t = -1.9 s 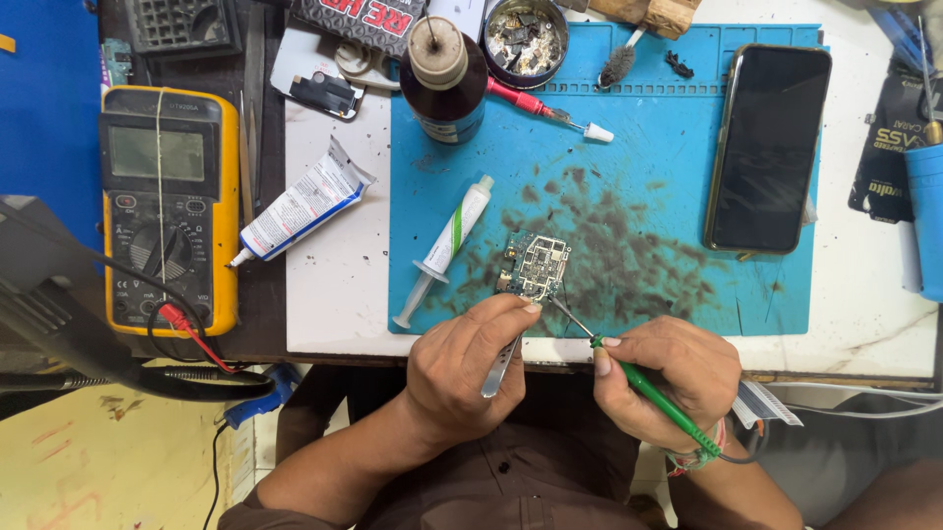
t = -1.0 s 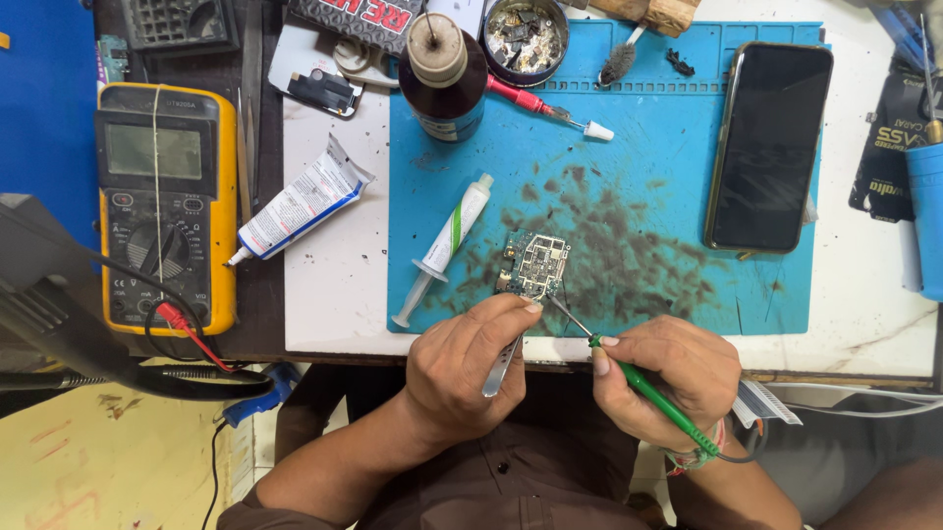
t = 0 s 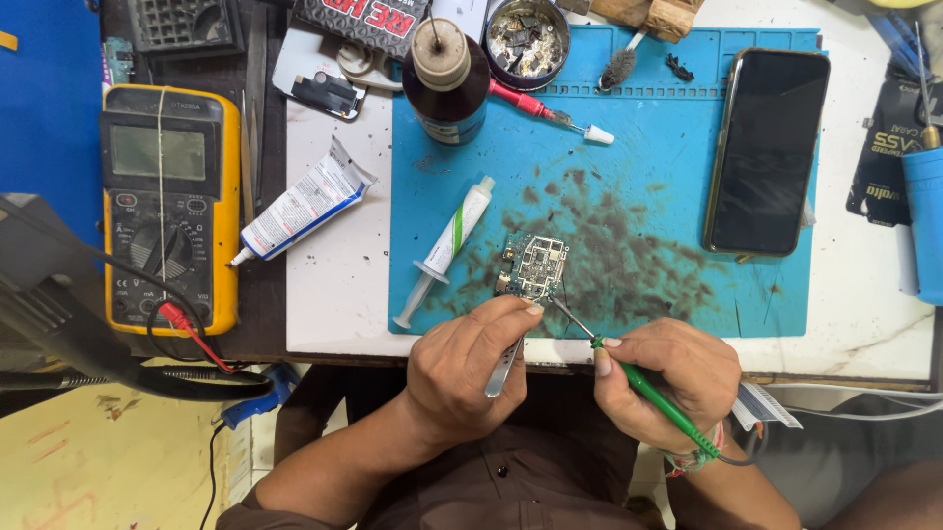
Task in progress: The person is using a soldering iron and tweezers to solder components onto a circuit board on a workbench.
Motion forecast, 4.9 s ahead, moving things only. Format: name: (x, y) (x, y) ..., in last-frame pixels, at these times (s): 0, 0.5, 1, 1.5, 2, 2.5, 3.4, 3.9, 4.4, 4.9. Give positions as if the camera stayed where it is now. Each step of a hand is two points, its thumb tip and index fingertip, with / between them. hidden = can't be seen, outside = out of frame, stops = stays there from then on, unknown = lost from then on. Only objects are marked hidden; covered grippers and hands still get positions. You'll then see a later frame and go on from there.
right hand: (602, 345)/(617, 344) (602, 348)/(614, 347) (601, 347)/(616, 350) (601, 345)/(614, 340) (598, 345)/(615, 338) (599, 345)/(610, 340) (600, 344)/(613, 336) (599, 346)/(612, 340) (623, 339)/(637, 334) (608, 341)/(626, 340)

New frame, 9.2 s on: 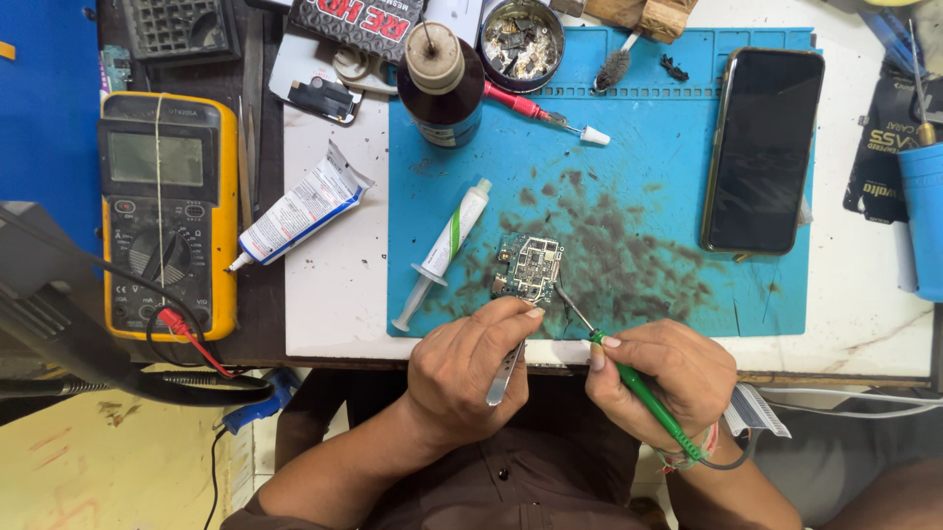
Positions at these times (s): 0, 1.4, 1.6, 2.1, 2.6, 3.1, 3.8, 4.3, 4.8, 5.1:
green soldering iron: (632, 378) (629, 383) (627, 382) (628, 383) (627, 388) (629, 391) (642, 383) (650, 406) (636, 380) (635, 382)
metal tweezers: (507, 365) (506, 368) (507, 367) (507, 367) (508, 368) (508, 368) (512, 380) (502, 419) (479, 330) (484, 341)
left hand: (512, 344)/(530, 307) (511, 344)/(529, 312) (510, 344)/(531, 312) (512, 342)/(533, 312) (511, 346)/(532, 314) (516, 342)/(532, 317) (526, 349)/(538, 325) (538, 372)/(534, 361) (513, 322)/(509, 304) (516, 324)/(514, 310)
right hand: (596, 342)/(612, 340) (595, 349)/(608, 346) (592, 348)/(606, 344) (591, 349)/(606, 346) (592, 352)/(607, 349) (592, 355)/(607, 355) (608, 345)/(629, 337) (615, 365)/(635, 360) (601, 345)/(619, 338) (599, 347)/(616, 343)

